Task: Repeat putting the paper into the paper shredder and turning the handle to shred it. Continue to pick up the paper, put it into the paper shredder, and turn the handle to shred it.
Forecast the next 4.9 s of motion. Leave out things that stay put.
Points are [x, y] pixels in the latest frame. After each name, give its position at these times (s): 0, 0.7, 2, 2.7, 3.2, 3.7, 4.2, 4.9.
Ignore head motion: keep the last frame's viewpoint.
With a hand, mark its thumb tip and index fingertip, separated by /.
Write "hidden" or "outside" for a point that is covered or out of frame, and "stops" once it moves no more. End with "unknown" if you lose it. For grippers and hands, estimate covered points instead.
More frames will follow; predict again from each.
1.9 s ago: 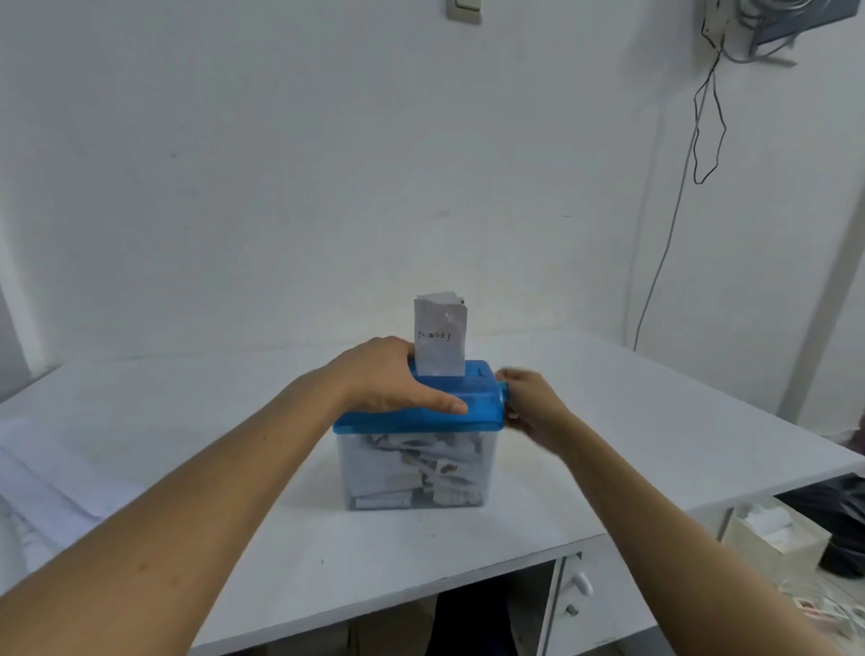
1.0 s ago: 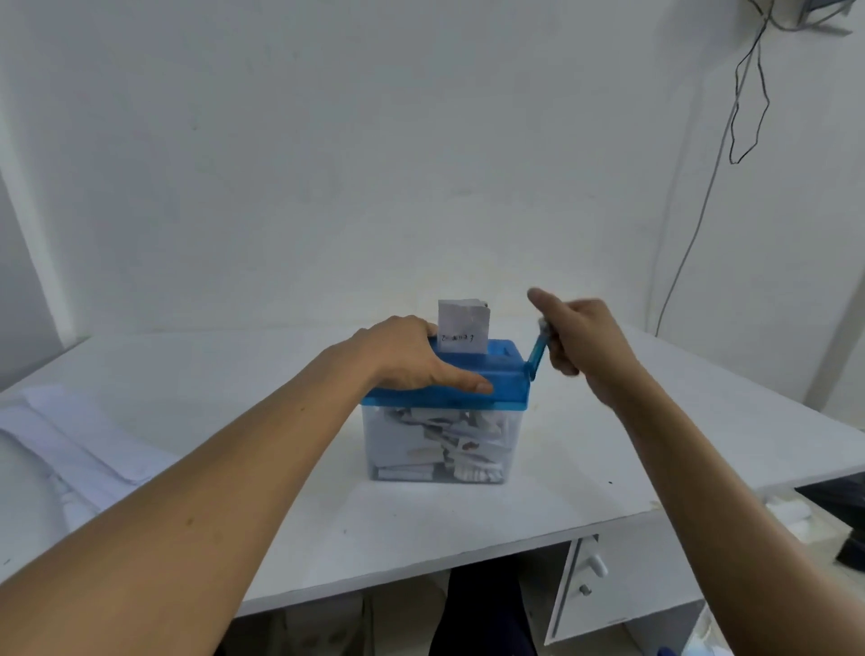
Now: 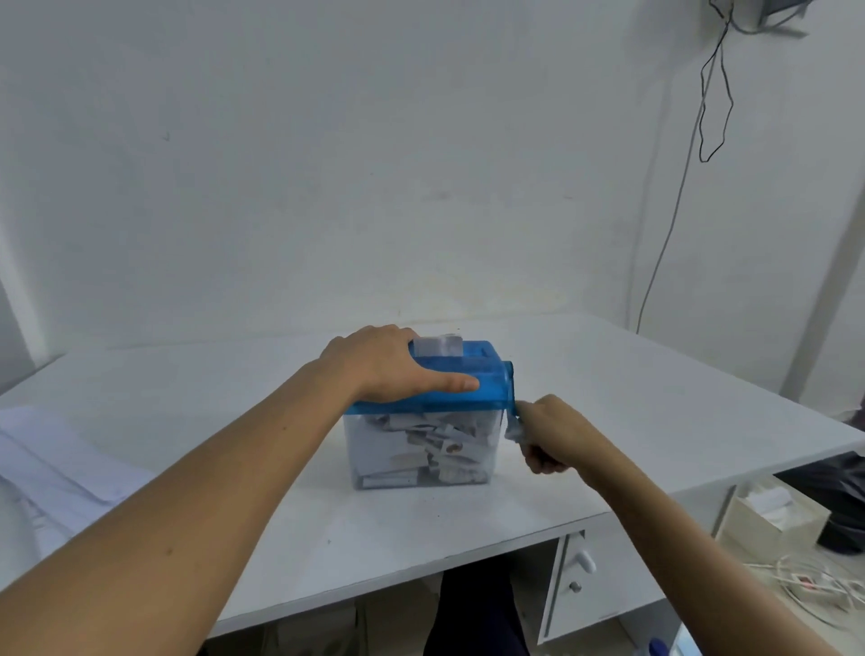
shredder crank handle: [514, 413] [507, 358] [515, 384] hidden hidden hidden hidden hidden
white paper strip: hidden hidden hidden hidden [55, 455] [78, 444] [92, 434] [159, 343]
left hand: [480, 382]/[426, 363] [474, 383]/[427, 359] [481, 366]/[427, 364] [333, 317]/[331, 288] [44, 483]/[42, 479] [78, 492]/[53, 489] [78, 483]/[78, 469] [138, 338]/[153, 335]
right hand: [512, 416]/[521, 453] [480, 309]/[490, 338] [497, 368]/[492, 371] [353, 318]/[344, 314] [111, 457]/[143, 440] [153, 466]/[156, 463] [143, 455]/[158, 473] [192, 346]/[169, 369]

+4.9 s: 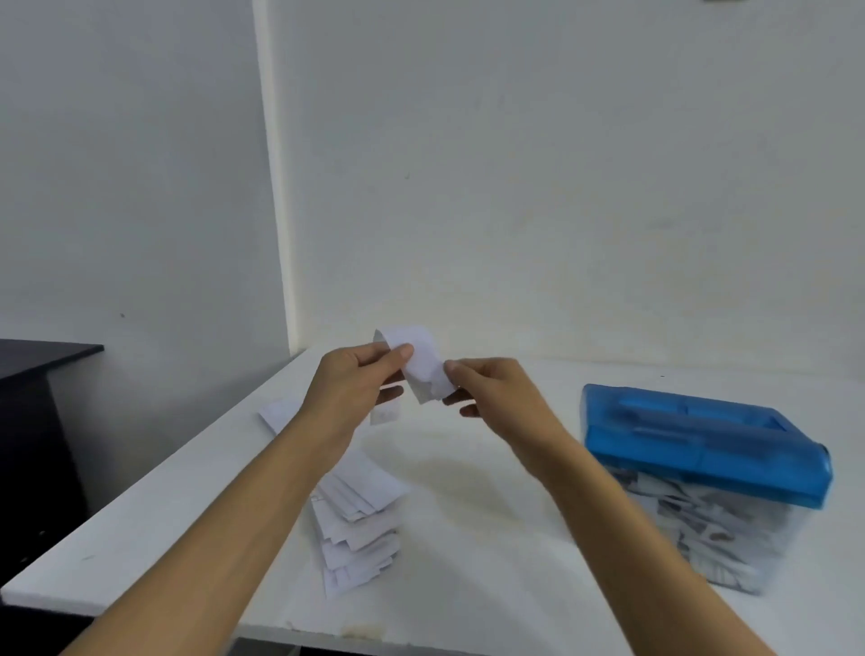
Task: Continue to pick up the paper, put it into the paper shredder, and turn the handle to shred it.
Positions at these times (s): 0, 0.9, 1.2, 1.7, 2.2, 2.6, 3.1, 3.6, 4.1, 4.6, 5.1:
manual paper shredder with blue lid: [700, 484] [700, 484] [700, 484] [700, 484] [562, 463] [540, 456] stops
shredder crank handle: hidden hidden hidden hidden hidden hidden [636, 434] [642, 443] [634, 401] [663, 443] [635, 410]
white paper strip: [416, 357] [668, 365] [658, 374] [656, 377] [534, 365] [515, 361] [513, 367] [517, 377] [526, 377] stops
left hand: [404, 351]/[412, 350] [653, 388]/[655, 351] [645, 389]/[651, 363] [651, 393]/[649, 375] [527, 380]/[513, 392] [518, 376]/[513, 366] [515, 379]/[510, 371] [573, 399]/[516, 386] [574, 402]/[518, 394] [579, 398]/[525, 387] [572, 401]/[534, 379]
right hand: [448, 365]/[429, 384] [674, 379]/[684, 396] [672, 389]/[686, 400] [681, 388]/[683, 385] [549, 379]/[556, 386] [553, 349]/[549, 344] [605, 491]/[597, 428] [661, 470]/[652, 467] [613, 368]/[621, 383] [666, 438]/[679, 507] [614, 356]/[617, 396]

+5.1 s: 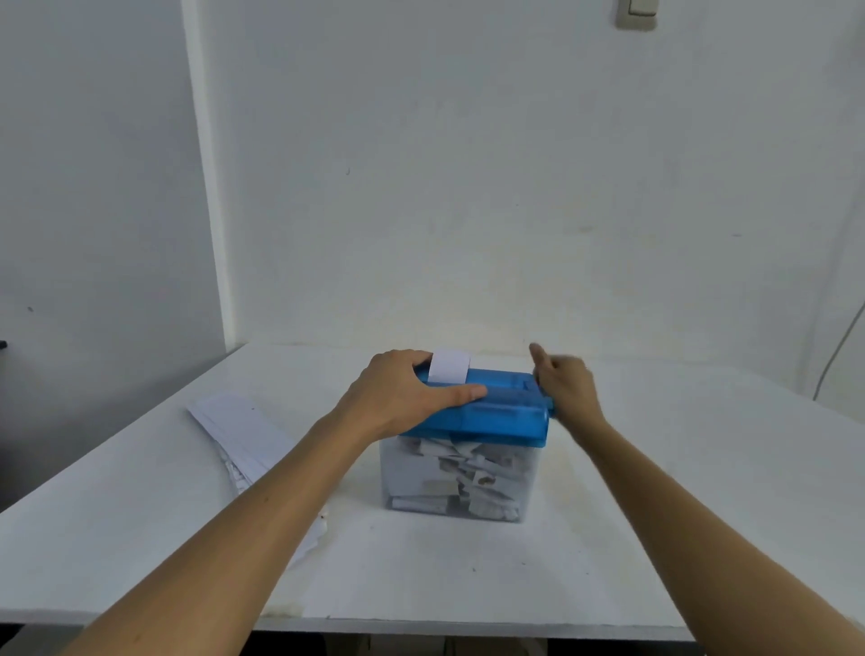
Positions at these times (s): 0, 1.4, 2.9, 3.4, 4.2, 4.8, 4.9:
manual paper shredder with blue lid: [462, 444] [465, 443] [472, 451] [472, 450] [484, 450] stops
shredder crank handle: [547, 396] [560, 428] [567, 389] [559, 418] [575, 374] [582, 431] [584, 434]
left hand: [483, 388]/[456, 369] [488, 379]/[446, 355] [494, 408]/[456, 365] [500, 403]/[466, 382] [514, 412]/[466, 365] [519, 409]/[476, 372] [519, 407]/[476, 373]
right hand: [530, 348]/[533, 384] [564, 446]/[581, 470] [560, 331]/[574, 380] [553, 431]/[546, 450] [574, 330]/[576, 355] [557, 433]/[557, 434] [551, 417]/[552, 424]

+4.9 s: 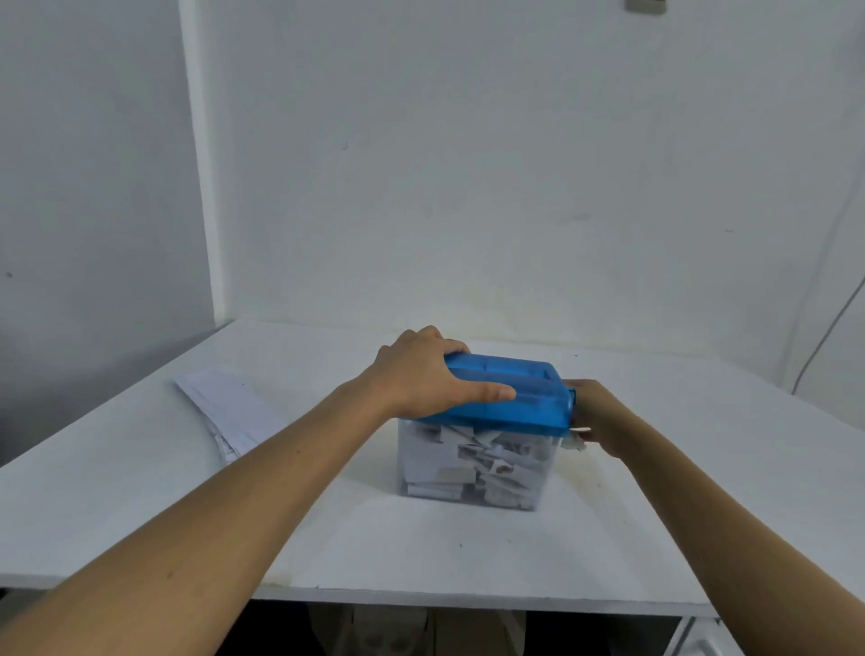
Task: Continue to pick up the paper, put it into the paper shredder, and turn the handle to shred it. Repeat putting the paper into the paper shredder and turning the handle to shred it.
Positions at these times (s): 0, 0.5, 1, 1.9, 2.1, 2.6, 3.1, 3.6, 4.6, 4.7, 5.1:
white paper strip: hidden hidden [251, 413] [269, 406] [264, 404] [263, 392] [375, 254] [462, 328] [479, 335] [478, 336] [487, 335]
left hand: [513, 388]/[470, 355] [418, 333]/[422, 308] [228, 422]/[234, 413] [238, 423]/[247, 441] [259, 428]/[255, 449] [250, 391]/[260, 408] [372, 259]/[371, 246] [446, 348]/[458, 318] [460, 354]/[464, 338] [458, 354]/[461, 339] [464, 358]/[465, 339]
right hand: [542, 401]/[542, 408] [450, 311]/[443, 318] [283, 417]/[293, 403] [280, 431]/[307, 389] [276, 429]/[302, 393] [291, 384]/[288, 367] [394, 295]/[393, 286] [468, 352]/[474, 358] [579, 439]/[554, 406] [569, 451]/[554, 402] [563, 459]/[552, 425]

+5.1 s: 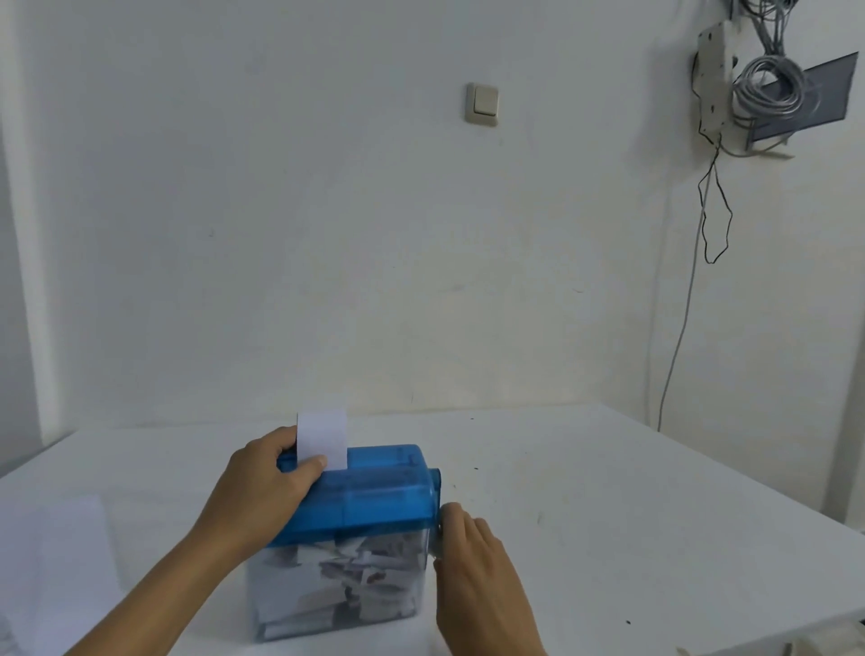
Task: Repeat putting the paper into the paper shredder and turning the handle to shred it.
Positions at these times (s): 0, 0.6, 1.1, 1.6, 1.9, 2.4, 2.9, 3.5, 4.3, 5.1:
manual paper shredder with blue lid: [343, 540] [339, 539] [344, 537] [330, 554] [336, 549] [343, 542] [329, 554] [346, 541] [337, 546] [330, 552]
shredder crank handle: [437, 513] [437, 456] [440, 495] [434, 497] [431, 452] [441, 508] [431, 485] [444, 499] [433, 450] [440, 488]
white paper strip: [322, 440] [314, 444] [288, 471] stops
left hand: [324, 456]/[325, 435] [369, 459]/[332, 454] [367, 471]/[336, 454] [368, 472]/[332, 457] [366, 473]/[333, 460] [362, 497]/[337, 447] [363, 500]/[342, 448] [369, 494]/[340, 444] stops
right hand: [436, 553]/[422, 515] [444, 411]/[438, 410] [431, 498]/[423, 513] [453, 474]/[453, 506] [441, 400]/[446, 410] [441, 497]/[443, 538] [450, 441]/[454, 484] [440, 499]/[438, 529] [434, 395]/[438, 411] [446, 470]/[469, 503]

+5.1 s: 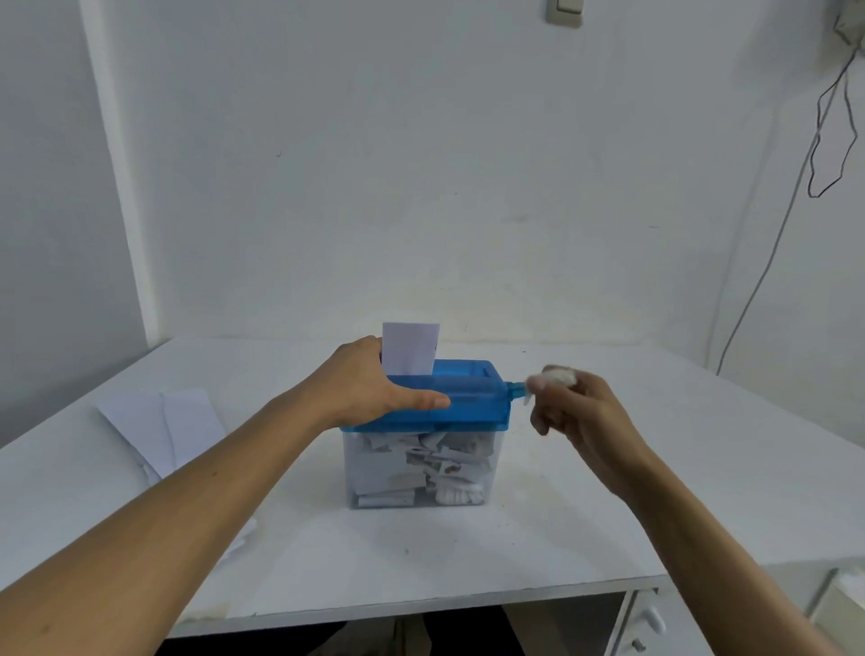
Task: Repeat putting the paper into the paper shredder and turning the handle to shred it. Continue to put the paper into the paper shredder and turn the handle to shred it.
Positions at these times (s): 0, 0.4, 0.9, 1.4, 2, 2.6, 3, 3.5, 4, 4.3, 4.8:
shredder crank handle: [527, 388] [508, 368] [509, 432] [524, 379] [504, 367] [514, 425] [513, 439] stops
white paper strip: hidden hidden hidden hidden hidden hidden hidden [193, 454] [205, 441] [213, 436] [209, 422]
left hand: [452, 396]/[418, 351] [451, 396]/[416, 352] [447, 396]/[408, 358] [446, 397]/[409, 351] [447, 394]/[411, 354] [453, 391]/[412, 356] [427, 345]/[412, 343] [171, 414]/[186, 401] [170, 459]/[159, 443] [166, 460]/[159, 447] [154, 402]/[177, 436]
right hand: [523, 379]/[543, 410] [496, 322]/[512, 332] [514, 410]/[508, 454] [526, 363]/[531, 385] [508, 335]/[507, 345] [525, 413]/[511, 417] [464, 352]/[456, 352] [246, 417]/[234, 403] [212, 467]/[244, 445] [237, 447]/[246, 436] [228, 404]/[224, 407]

